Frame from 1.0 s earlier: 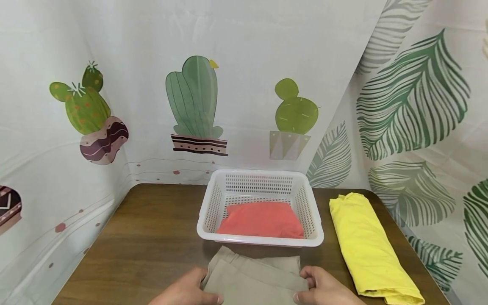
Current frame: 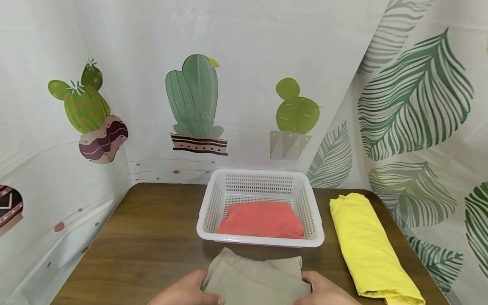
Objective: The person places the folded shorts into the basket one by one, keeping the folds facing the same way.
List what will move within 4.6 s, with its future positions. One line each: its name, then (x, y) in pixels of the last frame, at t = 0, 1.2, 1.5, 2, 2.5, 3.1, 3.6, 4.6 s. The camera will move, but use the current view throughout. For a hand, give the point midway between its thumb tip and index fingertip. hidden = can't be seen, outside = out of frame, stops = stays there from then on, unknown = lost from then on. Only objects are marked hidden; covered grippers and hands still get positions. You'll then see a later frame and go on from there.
folded khaki shorts: (255, 288) (256, 290) (257, 290) (257, 288) (259, 286) (261, 285) (262, 282) (262, 274)
left hand: (221, 300) outside (225, 304) (224, 300) (224, 297) (225, 295) (225, 289) (225, 274)
right hand: (293, 297) (292, 295) (293, 295) (297, 292) (299, 289) (302, 284) (304, 279) (304, 269)

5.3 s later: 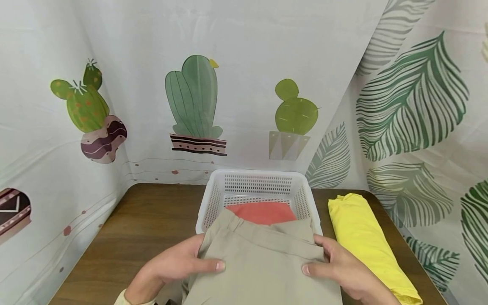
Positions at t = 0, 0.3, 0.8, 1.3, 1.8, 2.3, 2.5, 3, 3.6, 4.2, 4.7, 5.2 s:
folded khaki shorts: (262, 267) (262, 263) (263, 257) (265, 252) (265, 247) (266, 244) (266, 243) (267, 239) (267, 232) (266, 227) (266, 222) (266, 216)
left hand: (226, 261) (226, 253) (228, 238) (228, 225) (227, 225) (228, 222) (229, 220) (229, 215) (228, 213) (227, 212) (229, 210) (229, 204)
right hand: (304, 256) (303, 251) (304, 242) (305, 234) (305, 228) (307, 225) (308, 224) (309, 222) (308, 215) (309, 211) (310, 207) (307, 203)

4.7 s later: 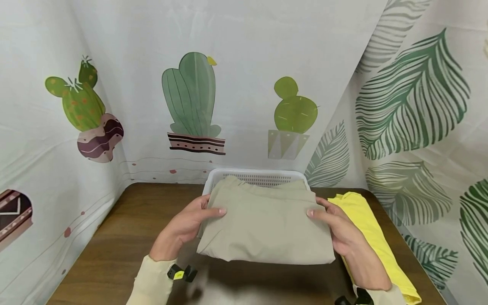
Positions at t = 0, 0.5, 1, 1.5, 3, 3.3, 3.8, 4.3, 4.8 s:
folded khaki shorts: (265, 222) (265, 216) (264, 212) (263, 208) (262, 205) (260, 205) (259, 206) stops
left hand: (228, 209) (228, 203) (229, 200) (229, 195) stops
right hand: (309, 206) (307, 202) (304, 197) (302, 195) (303, 193) (301, 193) stops

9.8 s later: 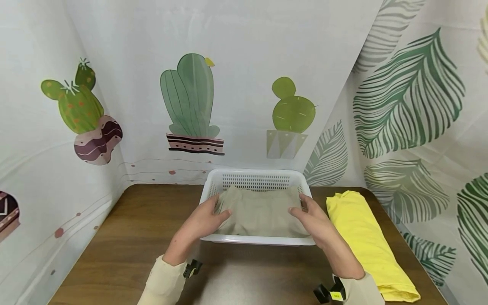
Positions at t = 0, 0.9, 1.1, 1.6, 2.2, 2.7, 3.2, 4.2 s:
left hand: (231, 202) (222, 205) (222, 206) (219, 207) (218, 211) (219, 217) (220, 223) (221, 232)
right hand: (298, 201) (300, 202) (301, 203) (304, 203) (308, 204) (311, 204) (312, 206) (324, 210)

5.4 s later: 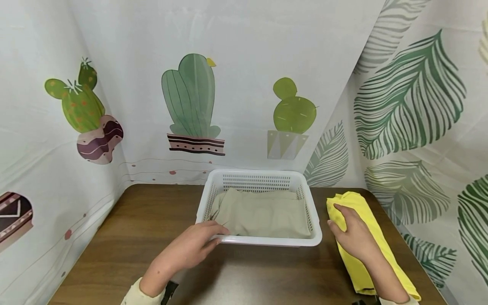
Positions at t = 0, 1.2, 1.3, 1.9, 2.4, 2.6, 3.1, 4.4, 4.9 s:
right hand: (334, 213) (346, 219) (349, 220) (355, 222) (357, 221) (357, 223) stops

